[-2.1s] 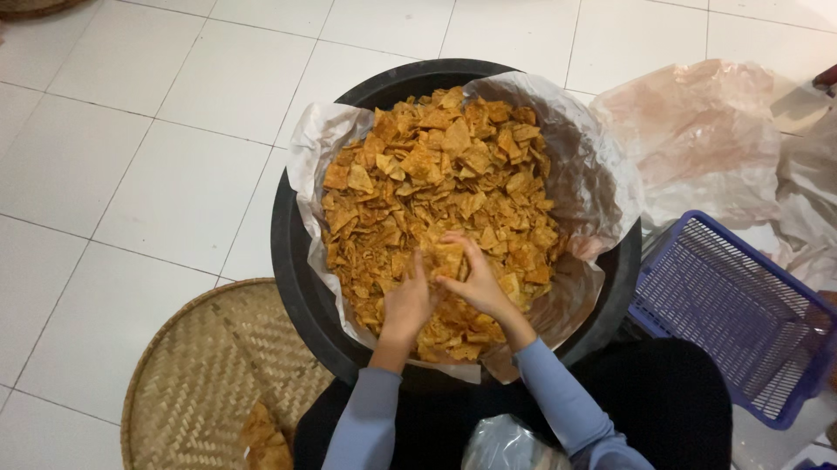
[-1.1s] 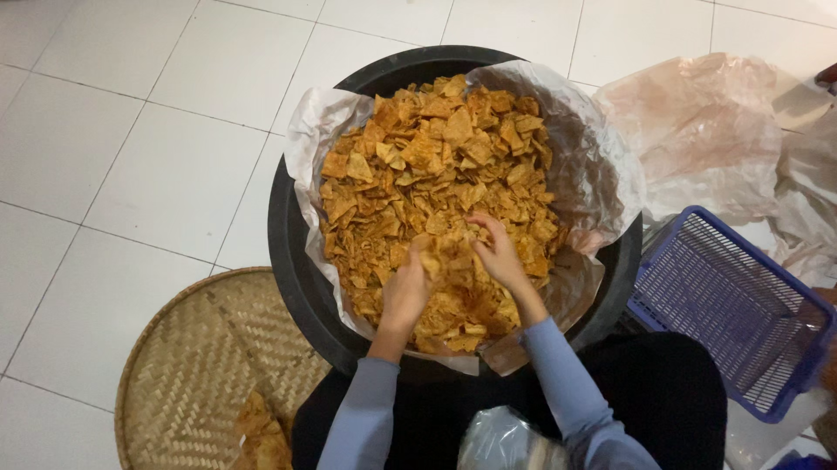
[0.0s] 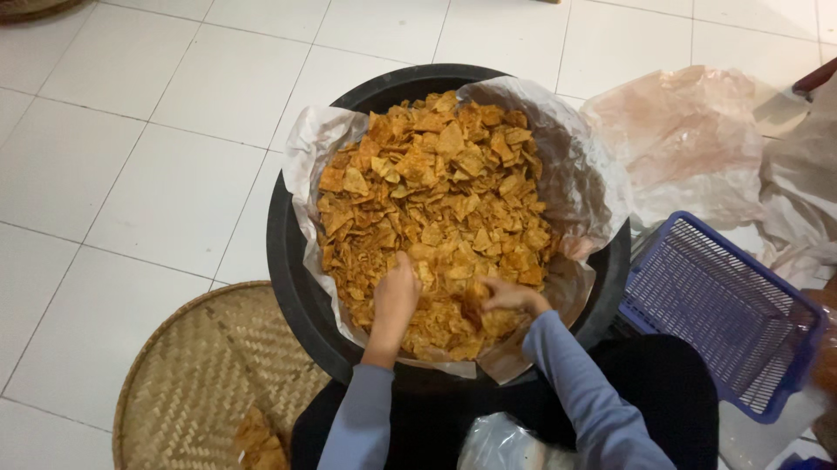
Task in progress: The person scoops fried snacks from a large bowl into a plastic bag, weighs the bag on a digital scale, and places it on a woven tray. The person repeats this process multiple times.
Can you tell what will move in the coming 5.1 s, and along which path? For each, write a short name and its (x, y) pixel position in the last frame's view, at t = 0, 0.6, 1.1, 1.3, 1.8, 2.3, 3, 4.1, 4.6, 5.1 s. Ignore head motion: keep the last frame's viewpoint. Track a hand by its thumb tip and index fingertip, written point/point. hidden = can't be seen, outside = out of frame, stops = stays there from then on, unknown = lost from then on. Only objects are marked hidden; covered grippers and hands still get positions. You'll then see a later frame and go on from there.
clear plastic snack bag: (434, 290) (434, 293) (430, 294) (436, 289) (436, 279) (440, 287) (456, 297) (463, 299) (463, 291) (461, 282)
left hand: (412, 279)/(398, 256) (415, 278)/(403, 261) (413, 281)/(400, 258) (408, 277)/(394, 258) (424, 274)/(412, 263) (424, 278)/(408, 265) (441, 289)/(434, 265) (448, 289)/(433, 292) (447, 291)/(433, 293) (441, 286)/(425, 294)
right hand: (476, 310)/(465, 274) (431, 282)/(432, 248) (444, 269)/(435, 257) (453, 263)/(453, 251) (404, 352)/(398, 322) (466, 352)/(456, 330) (477, 290)/(465, 272) (476, 279)/(481, 281) (469, 278)/(483, 270) (480, 268)/(493, 273)

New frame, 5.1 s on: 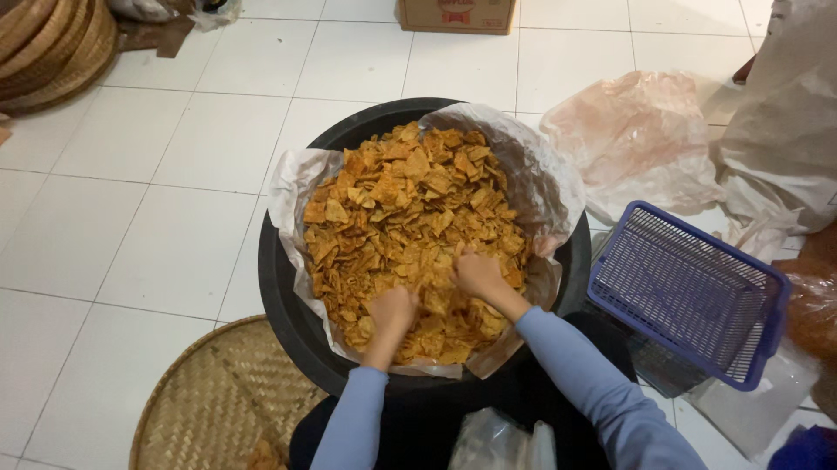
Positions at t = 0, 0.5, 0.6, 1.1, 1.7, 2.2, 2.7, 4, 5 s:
clear plastic snack bag: (437, 290) (428, 306) (427, 304) (431, 307) (435, 306) (433, 303) stops
right hand: (453, 275)/(466, 278) (432, 296)/(428, 285) (441, 295)/(439, 290) (441, 298)/(440, 283) (451, 289)/(442, 269) (444, 289)/(447, 281) (435, 293)/(438, 287) (443, 289)/(445, 281) (436, 282)/(446, 265)

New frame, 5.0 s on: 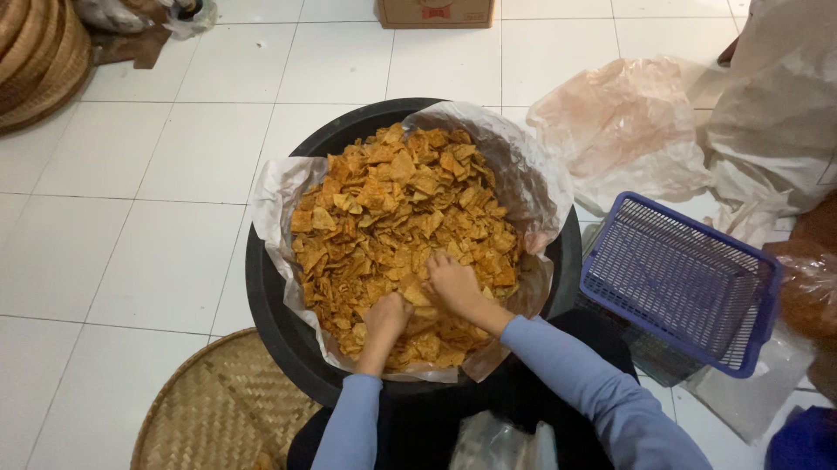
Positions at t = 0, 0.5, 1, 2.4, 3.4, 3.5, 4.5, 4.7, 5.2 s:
clear plastic snack bag: (420, 302) (439, 273) (676, 257) (666, 315) (666, 315) (666, 315) (434, 345) (432, 346) (280, 391)
left hand: (411, 308)/(401, 314) (412, 284)/(408, 288) (427, 289)/(421, 273) (430, 342)/(422, 326) (441, 325)/(434, 308) (451, 326)/(446, 312) (415, 351)/(406, 339) (411, 345)/(409, 333) (263, 441)/(243, 417)
right hand: (426, 285)/(434, 267) (461, 259)/(460, 252) (754, 281)/(734, 273) (708, 347)/(707, 345) (699, 334)/(729, 341) (687, 342)/(699, 348) (438, 345)/(446, 340) (442, 345)/(445, 339) (467, 317)/(469, 309)

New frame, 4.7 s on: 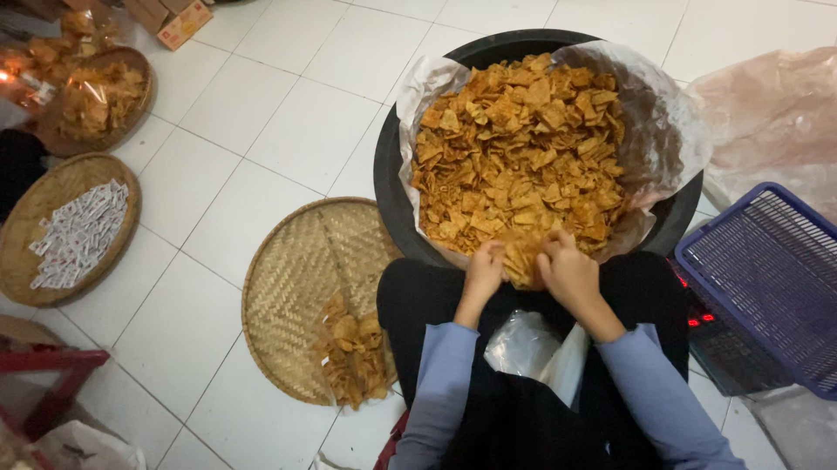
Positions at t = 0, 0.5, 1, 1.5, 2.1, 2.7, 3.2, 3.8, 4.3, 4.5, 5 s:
clear plastic snack bag: (521, 261) (393, 232) (254, 355) (321, 360) (322, 346) stops
clear plastic snack bag: hidden hidden hidden hidden hidden hidden hidden hidden (522, 349) (527, 346) (493, 295)
left hand: (501, 253)/(503, 244) (368, 263)/(359, 239) (233, 359)/(202, 362) (302, 378)/(284, 381) (373, 341)/(363, 334) (567, 333)/(576, 332) (571, 342)/(575, 334) (559, 334)/(567, 330) (555, 350)/(559, 341) (557, 360)/(555, 368) (456, 260)/(465, 268)
right hand: (539, 253)/(542, 251) (575, 235)/(579, 229) (575, 241)/(578, 235) (587, 255)/(587, 249) (566, 220)/(567, 212) (594, 229)/(592, 221) (595, 229)/(594, 223) (595, 232)/(593, 225) (590, 234)/(588, 227) (591, 233)/(590, 227) (588, 218)/(591, 213)

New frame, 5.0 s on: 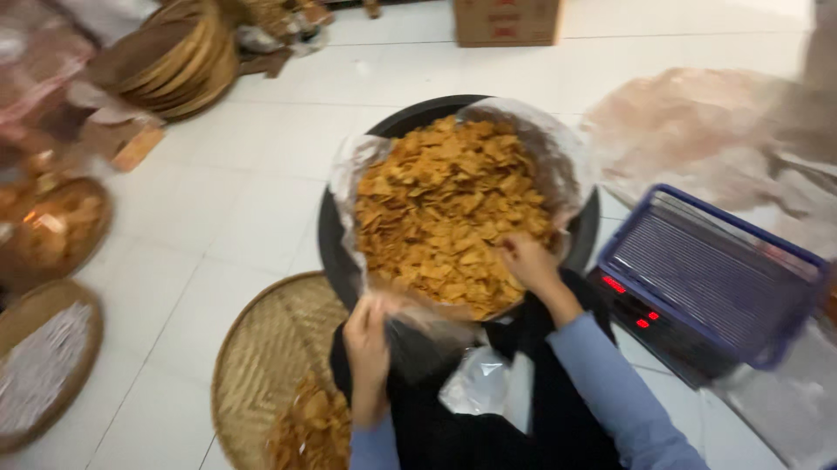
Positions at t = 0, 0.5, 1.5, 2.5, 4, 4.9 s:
clear plastic snack bag: (421, 333) (480, 287) (486, 285) (495, 311) (487, 267) (425, 252)
left hand: (381, 308)/(393, 313) (473, 289)/(469, 288) (480, 281)/(479, 282) (494, 291)/(501, 290) (490, 302)/(495, 275) (483, 271)/(481, 262)
right hand: (502, 250)/(505, 245) (480, 258)/(476, 244) (485, 237)/(489, 224) (497, 244)/(492, 232) (482, 303)/(486, 289) (440, 274)/(423, 262)

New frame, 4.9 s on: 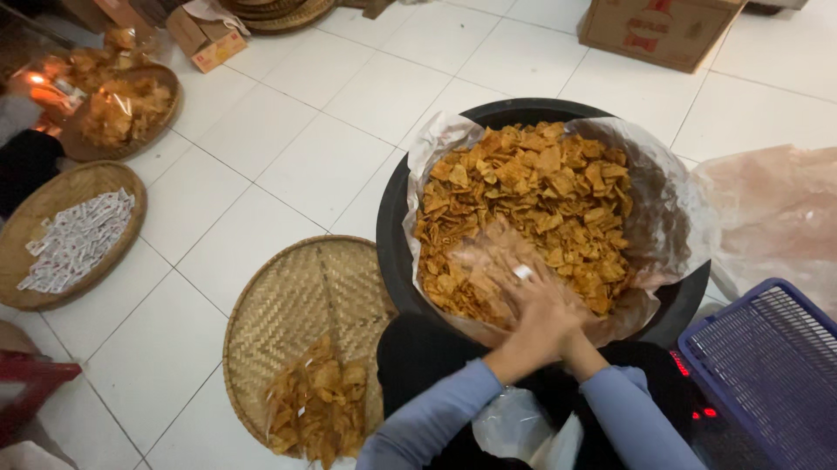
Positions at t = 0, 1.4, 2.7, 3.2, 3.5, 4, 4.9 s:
clear plastic snack bag: (504, 272) (476, 255) (486, 261) (486, 265) (497, 272) (540, 296) (540, 266)
handful of fried chips: hidden hidden hidden (535, 288) (530, 250) (575, 247) (558, 250)
left hand: (565, 316)/(565, 306) (466, 236)/(471, 237) (479, 245)/(487, 241) (474, 248)/(483, 241) (488, 249)/(492, 242) (541, 272)/(536, 272) (535, 236)/(539, 235)
right hand: (512, 300)/(497, 281) (509, 317)/(530, 294) (516, 327)/(527, 301) (527, 305)/(533, 283) (538, 278)/(534, 251) (561, 268)/(577, 244) (564, 272)/(562, 244)

